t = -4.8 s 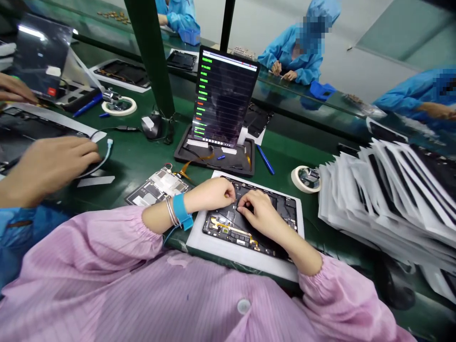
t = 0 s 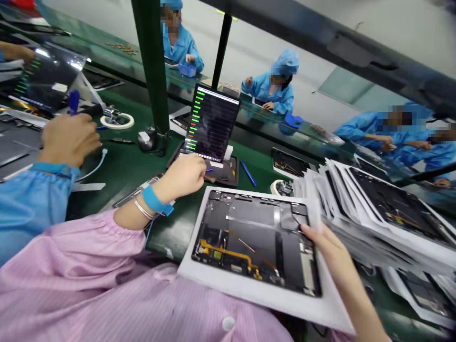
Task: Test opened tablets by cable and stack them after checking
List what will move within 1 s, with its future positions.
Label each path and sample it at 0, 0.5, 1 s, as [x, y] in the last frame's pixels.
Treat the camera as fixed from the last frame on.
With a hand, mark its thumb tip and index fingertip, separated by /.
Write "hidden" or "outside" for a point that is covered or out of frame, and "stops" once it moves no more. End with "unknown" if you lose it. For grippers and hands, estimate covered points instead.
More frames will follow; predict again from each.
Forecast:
opened tablet on white foam sleeve: [255, 240] [220, 222] [220, 222]
left hand: [202, 180]/[202, 182] [213, 197]/[214, 200] [207, 202]/[210, 206]
right hand: [289, 222]/[284, 214] [225, 210]/[224, 208] [215, 206]/[215, 207]

